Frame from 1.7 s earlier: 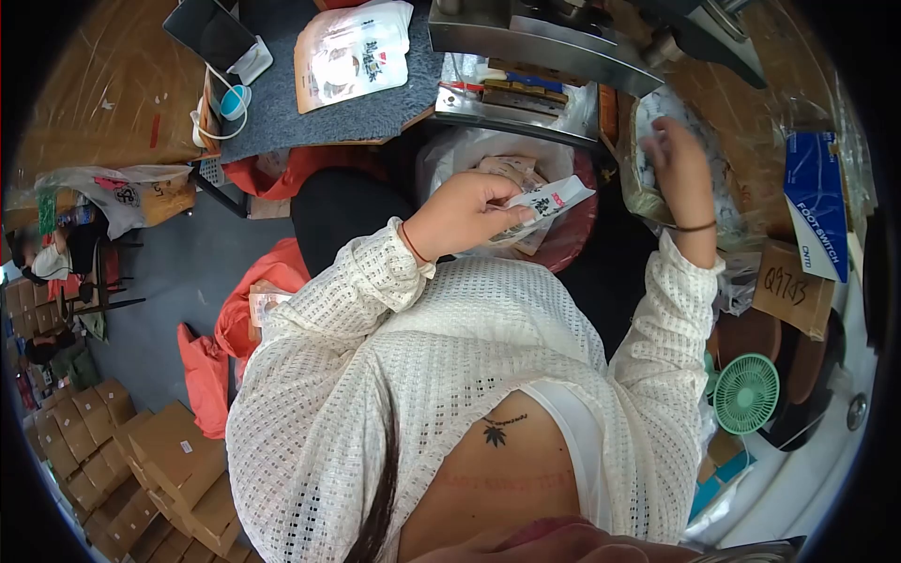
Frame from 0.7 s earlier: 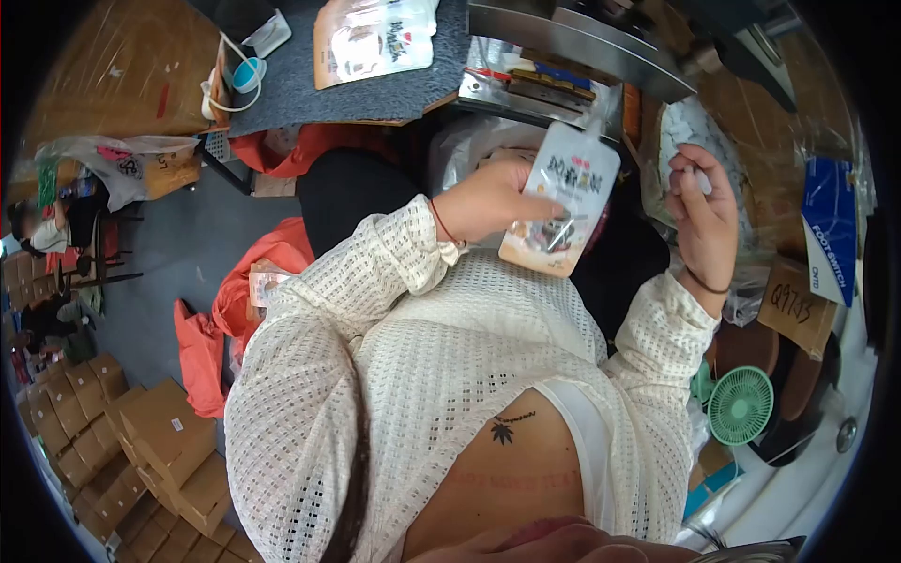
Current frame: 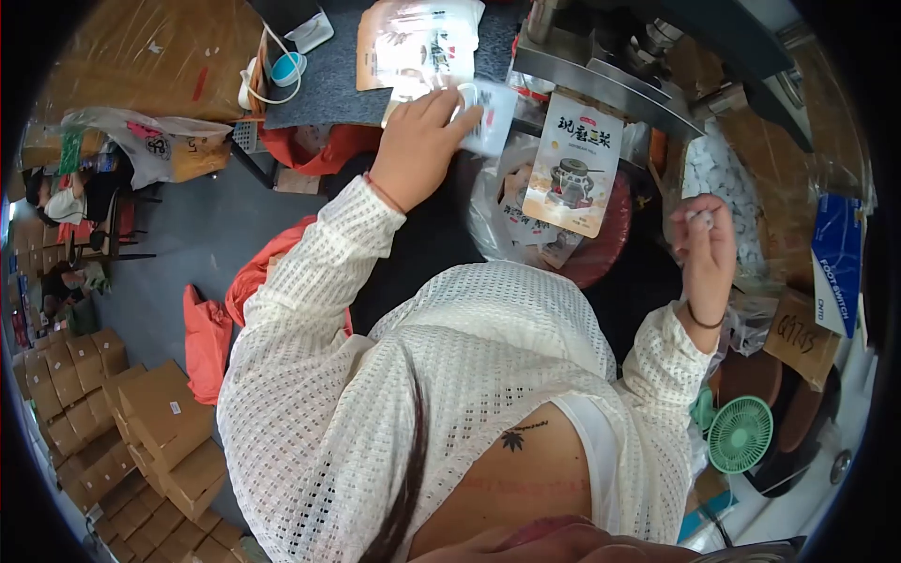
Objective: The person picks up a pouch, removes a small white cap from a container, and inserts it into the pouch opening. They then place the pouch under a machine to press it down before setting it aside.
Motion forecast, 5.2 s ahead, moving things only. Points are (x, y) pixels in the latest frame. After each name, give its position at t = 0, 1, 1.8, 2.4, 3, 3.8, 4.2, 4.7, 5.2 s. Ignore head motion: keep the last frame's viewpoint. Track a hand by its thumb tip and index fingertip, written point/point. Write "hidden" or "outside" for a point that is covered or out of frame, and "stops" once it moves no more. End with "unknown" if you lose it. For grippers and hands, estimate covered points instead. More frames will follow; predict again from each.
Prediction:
printed white and orange pouch: (458, 113) (589, 232) (519, 160) (482, 194) (510, 200) (581, 287) (587, 273) (580, 165) (577, 164)
printed white and orange pouch: hidden (417, 52) (417, 52) (417, 52) (417, 52) (417, 52) (417, 52) (417, 52) (462, 116)
left hand: (465, 138)/(469, 100) (580, 232)/(577, 226) (508, 149)/(519, 155) (477, 195)/(491, 184) (501, 202)/(498, 201) (580, 288)/(579, 286) (586, 279)/(590, 277) (583, 157)/(593, 151) (458, 131)/(462, 96)
right hand: (694, 213)/(685, 202) (705, 209)/(677, 204) (682, 228)/(681, 207) (492, 227)/(489, 219) (553, 213)/(542, 195) (654, 244)/(649, 231) (647, 225)/(639, 202) (696, 198)/(703, 185) (719, 197)/(727, 190)

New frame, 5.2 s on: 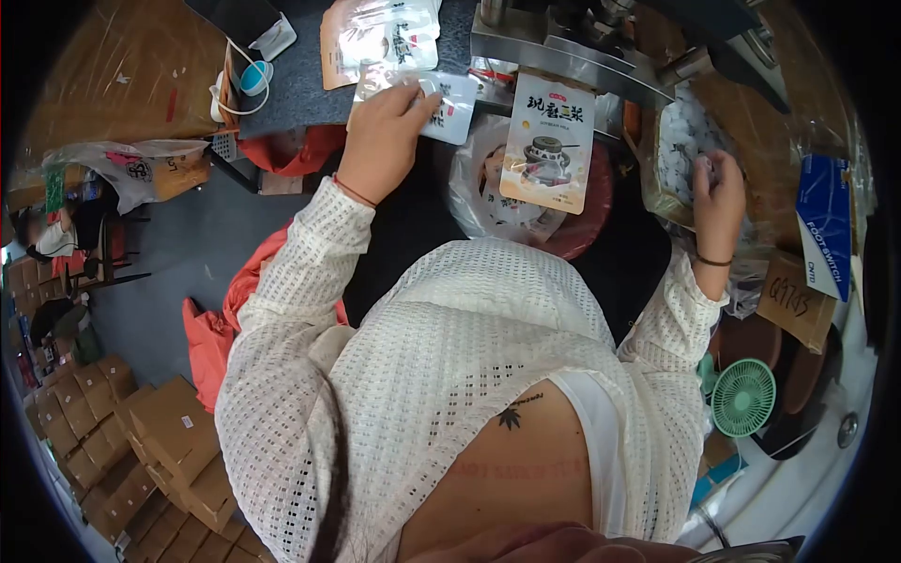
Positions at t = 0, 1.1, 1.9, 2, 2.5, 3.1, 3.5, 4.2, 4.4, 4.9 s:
printed white and orange pouch: (429, 104) (347, 499) (385, 427) (452, 357) (583, 198) (550, 169) (535, 131) (535, 131) hidden hidden
printed white and orange pouch: hidden (377, 42) (377, 42) (377, 42) (377, 42) (377, 42) (377, 42) (541, 167) (556, 215) (543, 142)
small white spout cap: hidden hidden hidden hidden (627, 178) (575, 100) (568, 93) (557, 83) hidden hidden
small white spout cap: hidden hidden hidden hidden hidden (701, 180) (673, 176) (584, 147) (604, 163) hidden
left hand: (426, 120)/(426, 86) (503, 501)/(546, 498) (602, 332)/(629, 351) (568, 208)/(588, 228) (557, 204)/(558, 199) (555, 174)/(564, 165) (483, 80)/(455, 56) (519, 179)/(517, 170) (559, 211)/(565, 208) (531, 114)/(531, 98)
right hand: (699, 162)/(707, 155) (521, 190)/(499, 164) (693, 158)/(703, 138) (712, 158)/(719, 149) (617, 185)/(623, 171) (710, 177)/(704, 154) (671, 178)/(667, 159) (593, 149)/(591, 137) (614, 157)/(611, 150) (638, 178)/(629, 154)

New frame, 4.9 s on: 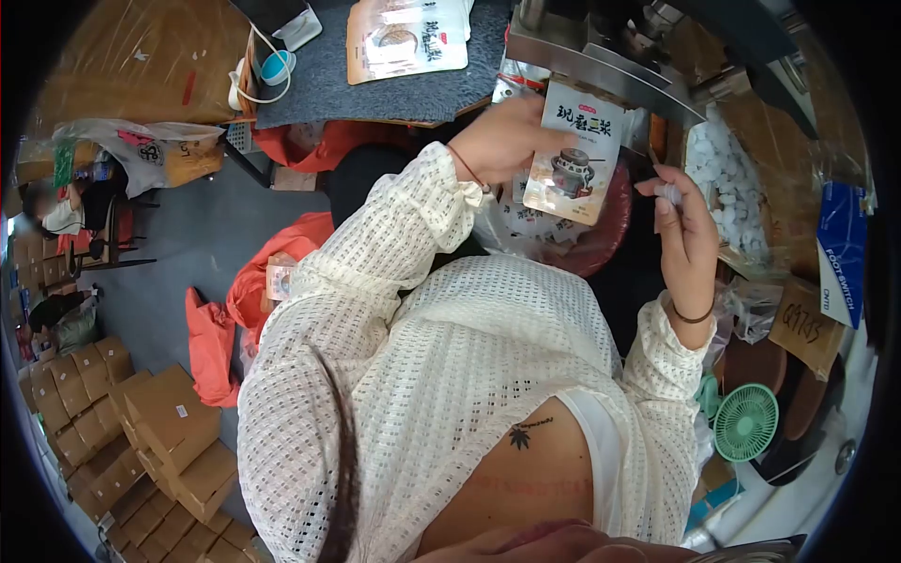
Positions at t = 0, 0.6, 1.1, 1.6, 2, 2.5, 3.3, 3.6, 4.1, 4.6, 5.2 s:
printed white and orange pouch: (573, 153) (578, 134) hidden hidden hidden hidden hidden hidden hidden hidden hidden
printed white and orange pouch: (408, 45) (528, 150) (596, 243) (592, 220) (573, 150) (573, 150) hidden hidden hidden hidden hidden
printed white and orange pouch: hidden (407, 44) (407, 44) (407, 44) (407, 44) (502, 123) (577, 162) (573, 155) (573, 155) hidden hidden
printed white and orange pouch: hidden hidden hidden hidden hidden (397, 51) (397, 51) (397, 51) (543, 164) (588, 222) (583, 144)
printed white and orange pouch: hidden hidden hidden hidden hidden hidden hidden hidden (411, 53) (411, 53) (457, 81)
small white spout cap: (667, 194) (610, 178) (656, 183) (633, 157) hidden hidden hidden hidden hidden hidden hidden
small white spout cap: hidden hidden hidden hidden hidden hidden (683, 192) (668, 202) (602, 182) (626, 152) hidden
left hand: (562, 124)/(561, 108) (503, 159)/(503, 152) (595, 226)/(594, 236) (591, 228)/(599, 221) (523, 96)/(511, 69) (479, 143)/(484, 131) (585, 160)/(594, 153) (490, 68)/(464, 40) (525, 168)/(521, 160) (588, 213)/(594, 209) (457, 99)/(453, 63)
right hand: (666, 196)/(659, 171) (617, 182)/(615, 162) (656, 174)/(654, 172) (708, 180)/(716, 163) (706, 189)/(710, 177) (709, 186)/(710, 170) (674, 199)/(673, 175) (661, 205)/(659, 186) (618, 178)/(613, 168) (699, 173)/(700, 157) (713, 191)/(725, 179)

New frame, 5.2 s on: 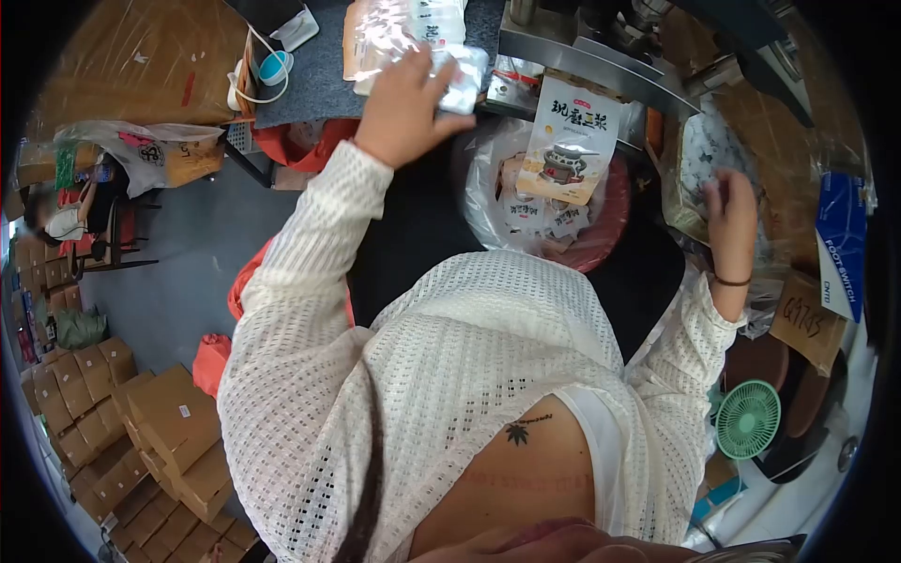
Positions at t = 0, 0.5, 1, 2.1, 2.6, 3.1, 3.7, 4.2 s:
printed white and orange pouch: (450, 77) (570, 179) (585, 241) (567, 144) hidden hidden hidden hidden
printed white and orange pouch: (401, 28) (401, 28) (401, 28) (481, 98) (615, 203) (604, 235) (566, 129) (566, 129)
printed white and orange pouch: hidden hidden hidden (400, 37) (400, 37) (400, 37) (400, 37) (530, 152)
small white spout cap: hidden (612, 153) (632, 188) hidden hidden hidden hidden hidden
small white spout cap: hidden hidden hidden hidden hidden hidden (657, 193) (594, 164)
left hand: (452, 96)/(447, 60) (555, 196)/(550, 187) (598, 238)/(599, 236) (467, 130)/(470, 114) (578, 221)/(572, 209) (594, 235)/(594, 230) (477, 62)/(455, 38) (504, 160)/(506, 149)
right hand: (711, 184)/(722, 172) (618, 157)/(620, 143) (639, 182)/(635, 178) (724, 168)/(731, 160) (655, 176)/(647, 164) (650, 176)/(649, 165) (650, 193)/(657, 177) (602, 164)/(604, 153)

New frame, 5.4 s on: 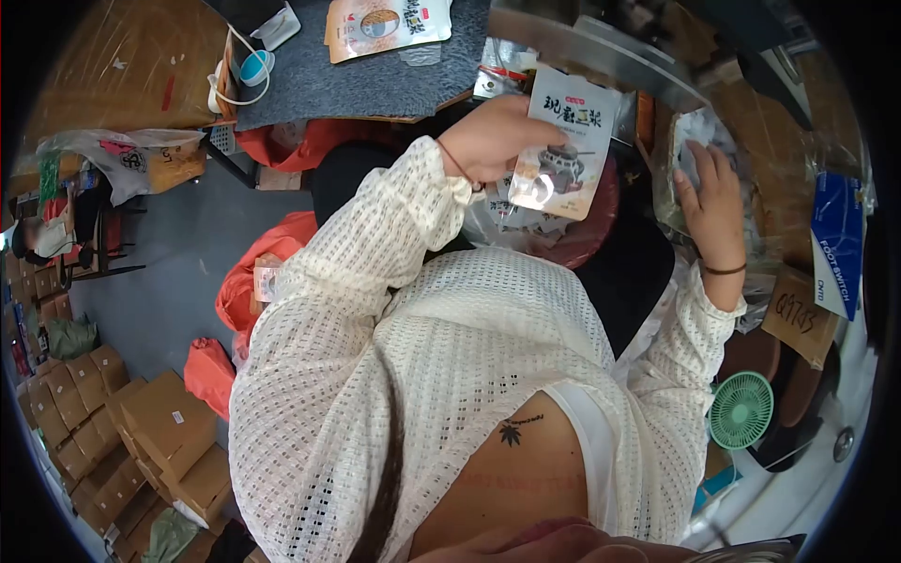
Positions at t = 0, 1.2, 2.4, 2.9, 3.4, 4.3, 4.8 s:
printed white and orange pouch: (389, 25) (478, 105) (584, 234) (561, 146) (560, 140) hidden hidden
printed white and orange pouch: hidden (392, 62) (392, 62) (392, 62) (439, 111) (590, 229) (591, 237)
small white spout cap: hidden hidden (635, 185) (577, 77) hidden hidden hidden
small white spout cap: hidden hidden hidden (669, 192) (652, 183) (632, 173) (643, 185)
left hand: (565, 140)/(575, 135) (452, 129)/(454, 113) (587, 236)/(588, 230) (561, 144)/(572, 136) (431, 119)/(441, 96) (589, 225)/(588, 227) (595, 235)/(596, 232)
right hand: (690, 171)/(696, 145) (716, 165)/(722, 139) (641, 179)/(638, 172) (671, 199)/(662, 172) (653, 186)/(646, 174) (644, 172)/(643, 160) (649, 176)/(644, 167)

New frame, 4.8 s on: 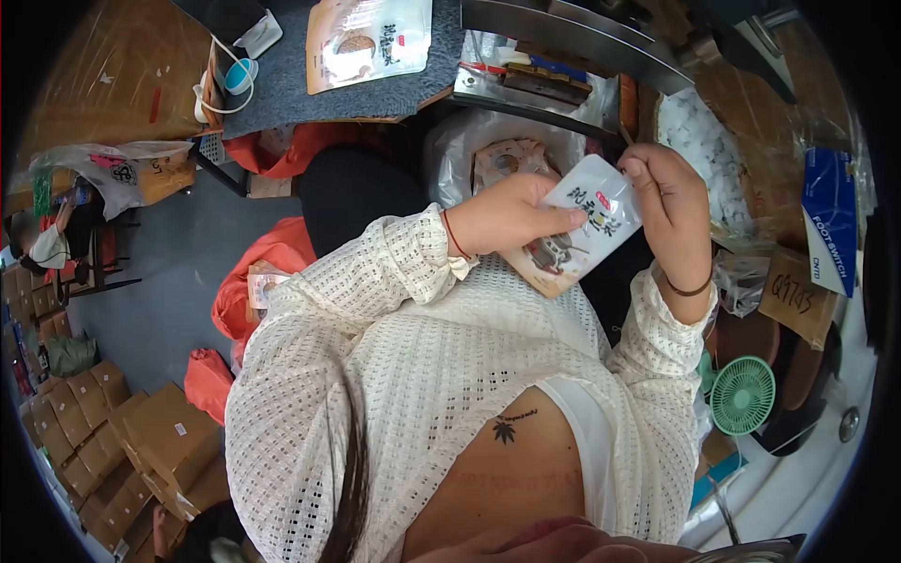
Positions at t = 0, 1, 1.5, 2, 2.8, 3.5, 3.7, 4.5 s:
printed white and orange pouch: (577, 225) (537, 135) hidden hidden hidden hidden hidden hidden
printed white and orange pouch: (369, 46) (396, 102) (516, 153) (559, 210) (538, 135) hidden hidden hidden
printed white and orange pouch: hidden (369, 57) (369, 57) (369, 57) (417, 99) (562, 211) (545, 154) (543, 106)
printed white and orange pouch: hidden hidden hidden hidden (365, 42) (365, 42) (365, 42) (495, 138)
small white spout cap: hidden hidden (652, 155) (605, 161) hidden hidden hidden hidden
small white spout cap: hidden hidden hidden hidden (648, 179) (612, 148) (566, 77) hidden
left hand: (581, 224)/(582, 221) (403, 123)/(424, 90) (507, 170)/(503, 157) (557, 212)/(561, 206) (411, 111)/(412, 83) (561, 205)/(567, 205) (549, 157)/(557, 151) (475, 147)/(475, 137)
right hand: (632, 161)/(627, 152) (685, 145)/(688, 126) (664, 162)/(662, 146) (611, 168)/(609, 144) (629, 168)/(628, 165) (623, 148)/(623, 140) (669, 149)/(659, 143) (580, 156)/(578, 145)

